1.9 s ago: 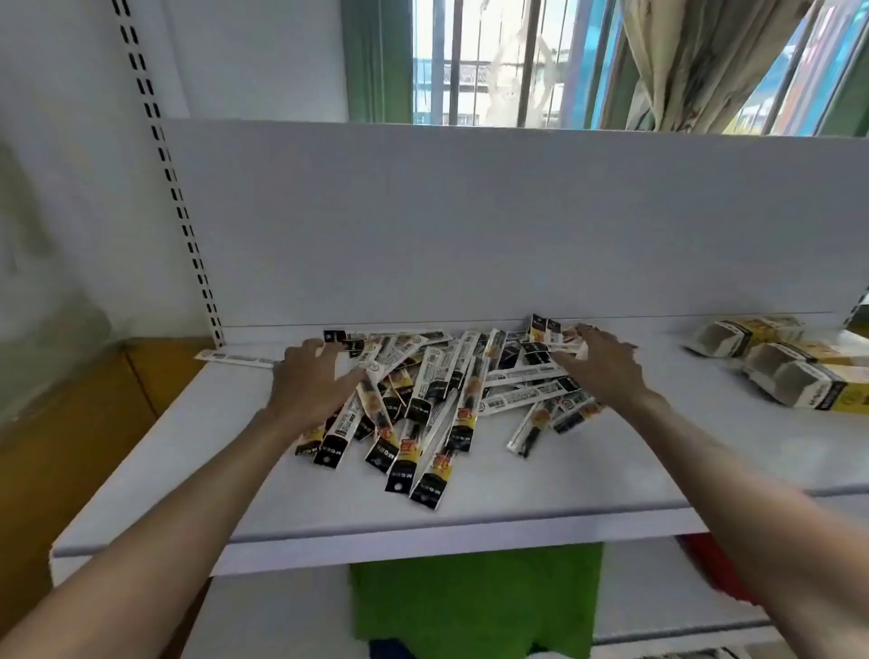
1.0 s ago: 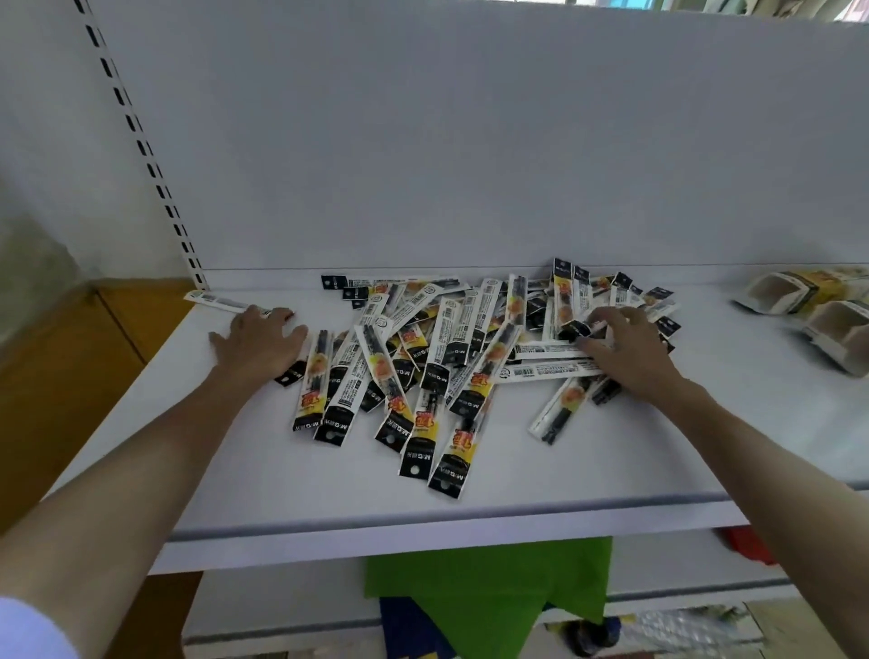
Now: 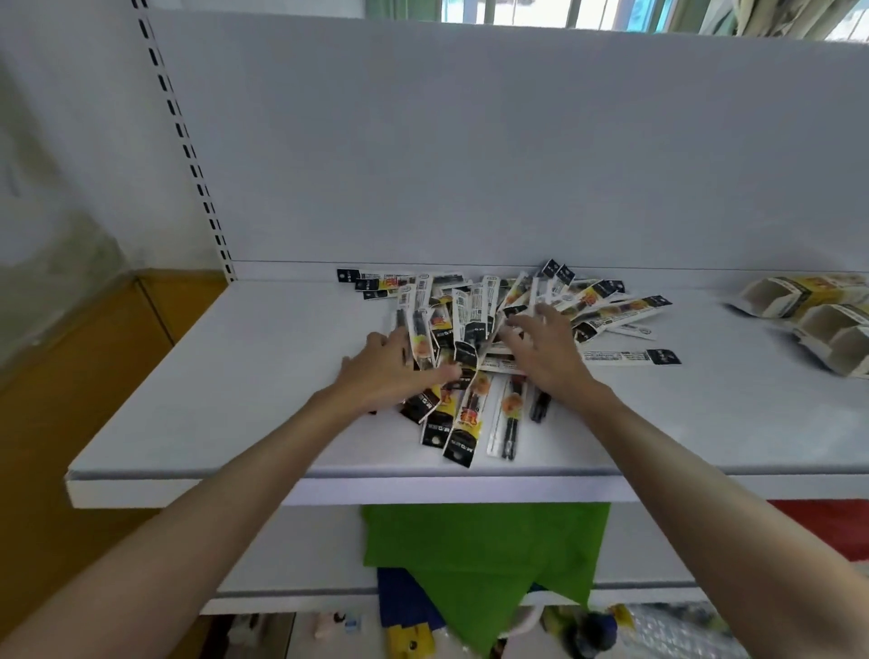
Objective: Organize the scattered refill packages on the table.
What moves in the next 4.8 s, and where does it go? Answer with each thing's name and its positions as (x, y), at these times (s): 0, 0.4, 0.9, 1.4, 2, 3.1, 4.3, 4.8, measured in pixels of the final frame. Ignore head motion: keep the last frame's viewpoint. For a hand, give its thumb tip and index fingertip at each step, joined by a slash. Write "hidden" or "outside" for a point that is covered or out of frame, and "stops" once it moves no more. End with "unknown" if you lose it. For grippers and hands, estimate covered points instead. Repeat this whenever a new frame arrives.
pile of refill packages: (472, 340) (474, 344) (496, 339) (493, 315) (490, 306) (484, 305) (509, 319) (490, 331)
left hand: (463, 371)/(411, 337) (447, 316)/(382, 309) (499, 349)/(428, 288) (491, 360)/(451, 288) (440, 346)/(446, 293) (415, 342)/(420, 293) (464, 345)/(485, 291) (456, 283)/(440, 277)
right hand: (502, 326)/(504, 314) (522, 377)/(543, 335) (525, 365)/(513, 352) (478, 323)/(464, 330) (543, 316)/(536, 284) (539, 324)/(531, 260) (537, 239)/(552, 219) (438, 310)/(450, 292)

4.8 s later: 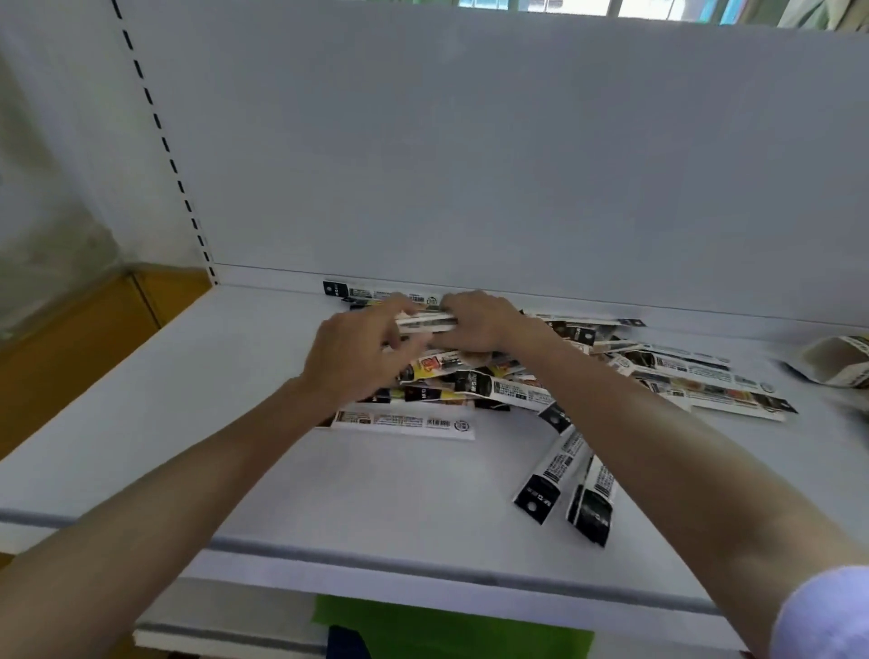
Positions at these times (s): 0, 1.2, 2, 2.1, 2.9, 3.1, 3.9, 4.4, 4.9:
pile of refill packages: (475, 374) (520, 371) (482, 372) (482, 372) (476, 370) (466, 366) (476, 365) (444, 369) (457, 369)
left hand: (429, 319)/(417, 308) (522, 359)/(526, 298) (600, 436)/(579, 395) (601, 438)/(587, 396) (586, 456)/(591, 395) (557, 452)/(571, 399) (463, 413)/(458, 319) (443, 391)/(423, 298) (364, 280)/(340, 271)
right hand: (422, 341)/(441, 319) (655, 369)/(637, 327) (651, 375)/(687, 367) (651, 374)/(691, 374) (710, 308)/(752, 316) (616, 265)/(650, 268) (527, 319)/(536, 292) (433, 338)/(439, 290) (574, 302)/(579, 320)

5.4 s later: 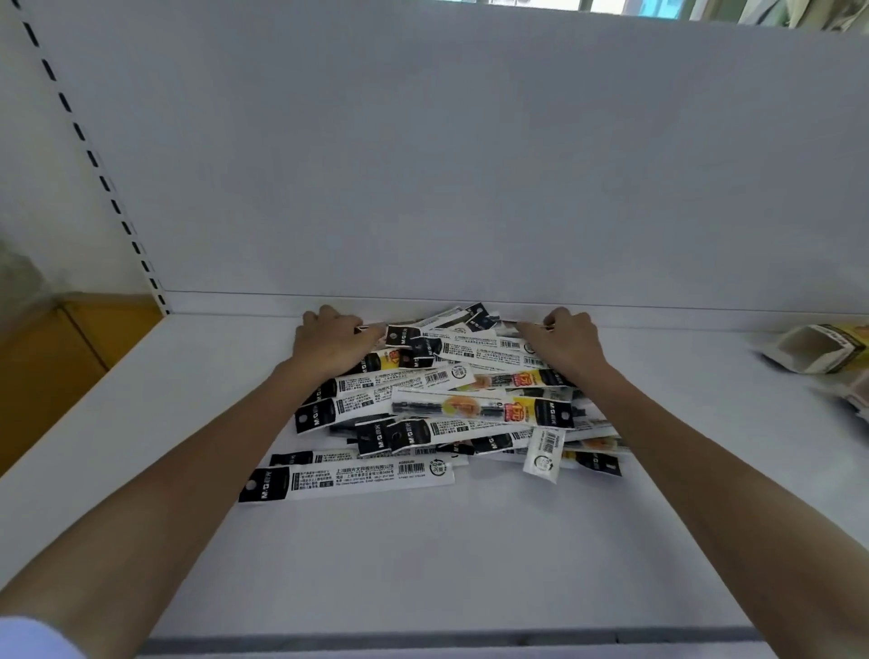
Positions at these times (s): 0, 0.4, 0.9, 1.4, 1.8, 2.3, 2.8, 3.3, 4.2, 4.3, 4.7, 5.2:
pile of refill packages: (448, 391) (434, 396) (439, 397) (448, 405) (458, 402) (452, 405) (473, 409) (474, 419) (452, 403) (436, 394) (437, 394) (428, 394)
left hand: (379, 323)/(361, 316) (368, 329)/(364, 325) (370, 304)/(371, 310) (437, 320)/(432, 322) (442, 303)/(430, 318) (319, 313)/(309, 316) (361, 360)/(365, 361) (535, 528)/(487, 401) (487, 450)/(457, 363) (472, 433)/(439, 351) (444, 443)/(414, 330) (403, 450)/(336, 341)
right hand: (519, 324)/(545, 324) (451, 328)/(447, 313) (459, 336)/(459, 334) (500, 300)/(496, 290) (524, 312)/(532, 335) (573, 304)/(565, 332) (608, 351)/(594, 376) (569, 419)/(547, 394) (428, 330)/(442, 315) (417, 333)/(433, 313) (439, 421)/(428, 334) (437, 413)/(425, 322)

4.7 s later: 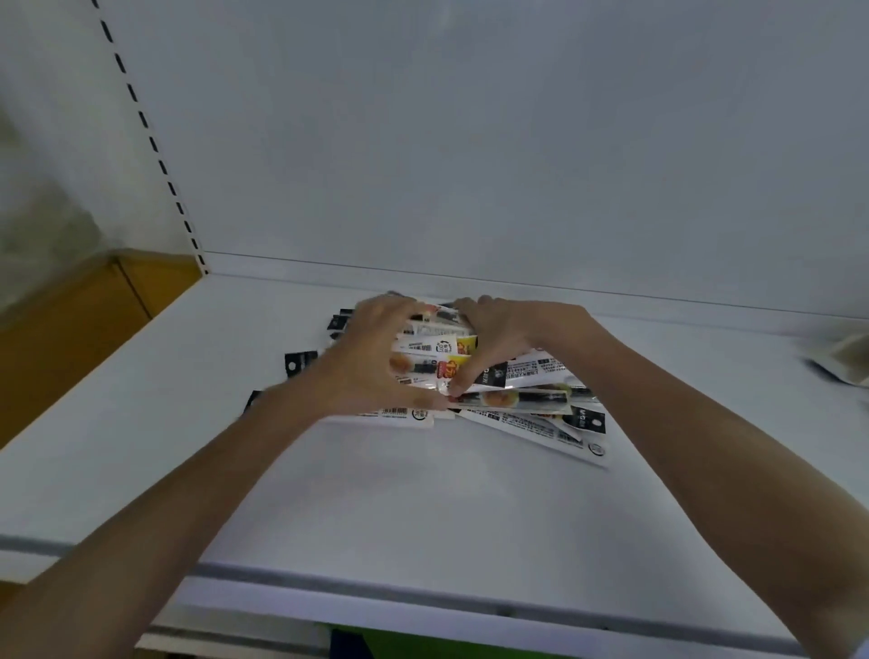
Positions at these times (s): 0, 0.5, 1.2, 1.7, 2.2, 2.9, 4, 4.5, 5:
pile of refill packages: (448, 370) (439, 369) (443, 372) (450, 377) (456, 381) (459, 379) (445, 382) (438, 381) (430, 377)
left hand: (448, 416)/(430, 303) (407, 419)/(354, 309) (477, 415)/(439, 295) (444, 433)/(426, 304) (452, 453)/(432, 325) (407, 442)/(362, 325) (350, 338)/(278, 310) (349, 286)/(304, 264) (458, 438)/(436, 356)
right hand: (448, 396)/(447, 311) (447, 388)/(444, 298) (423, 337)/(431, 341) (539, 442)/(554, 391) (577, 439)/(573, 420) (584, 343)/(604, 318) (565, 301)/(567, 312) (550, 299)/(574, 299) (503, 309)/(521, 320)

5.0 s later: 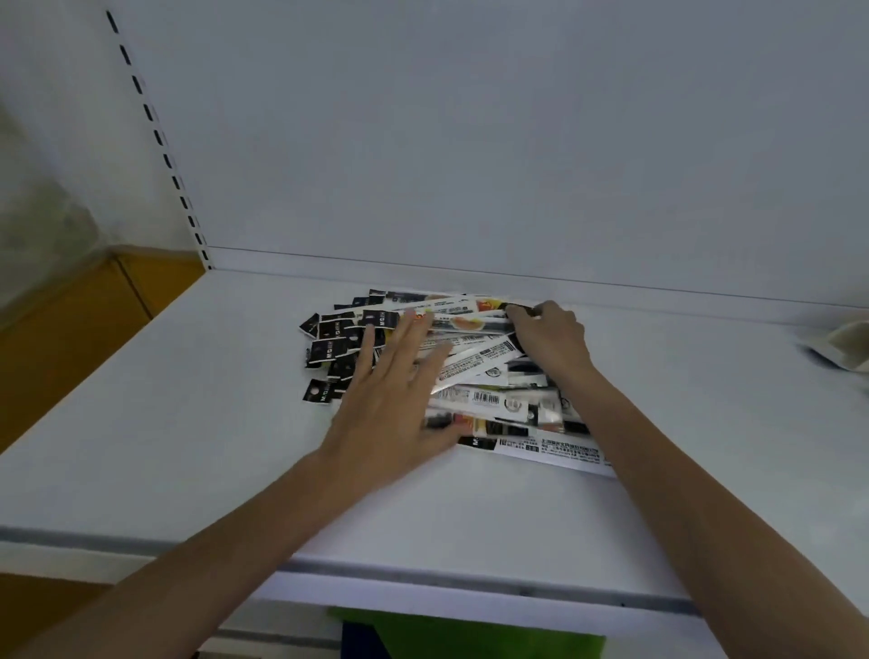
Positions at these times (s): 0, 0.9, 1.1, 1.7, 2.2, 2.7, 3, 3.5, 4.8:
pile of refill packages: (441, 367) (440, 382) (436, 369) (432, 358) (425, 354) (428, 348) (424, 352) (424, 343) (422, 329)
left hand: (474, 425)/(448, 345) (445, 545)/(463, 388) (463, 447)/(434, 313) (461, 420)/(442, 304) (446, 400)/(423, 319) (426, 383)/(432, 295) (408, 429)/(405, 300) (410, 384)/(398, 315) (256, 392)/(286, 402)
right hand: (511, 299)/(528, 311) (579, 297)/(588, 298) (525, 286)/(518, 323) (517, 291)/(536, 325) (431, 308)/(415, 292) (416, 383)/(414, 292) (419, 413)/(419, 297) (396, 279)/(409, 284) (389, 411)/(379, 378)

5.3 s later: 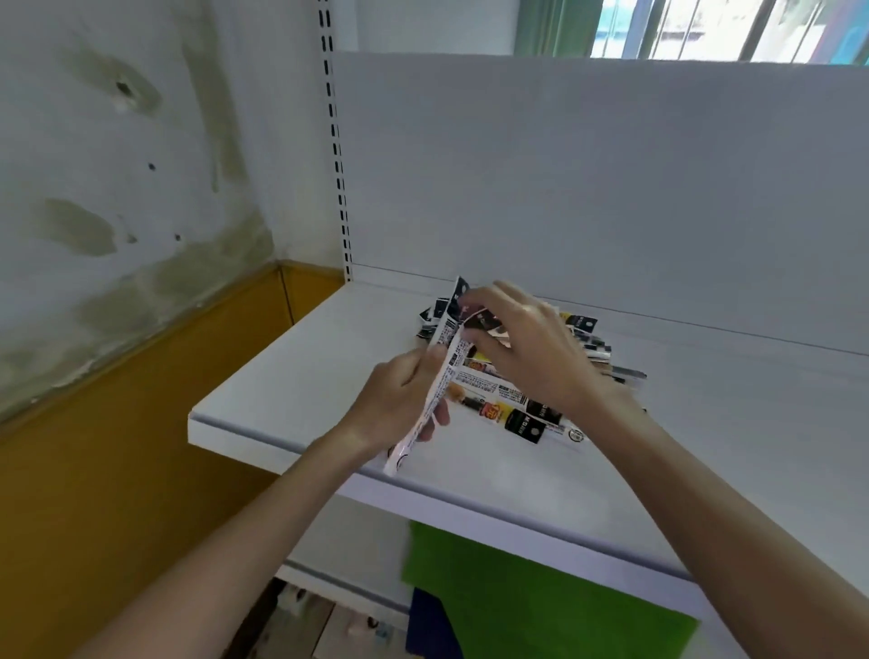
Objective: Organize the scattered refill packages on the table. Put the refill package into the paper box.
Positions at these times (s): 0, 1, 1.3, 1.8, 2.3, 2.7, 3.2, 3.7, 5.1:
small bunch of refill packages: (432, 374) (667, 410) outside outside outside hidden outside outside hidden
left hand: (448, 341)/(463, 368) (702, 416)/(717, 429) outside outside outside outside outside outside (586, 448)/(578, 388)
right hand: (460, 324)/(457, 300) (682, 369)/(645, 380) outside outside outside unknown

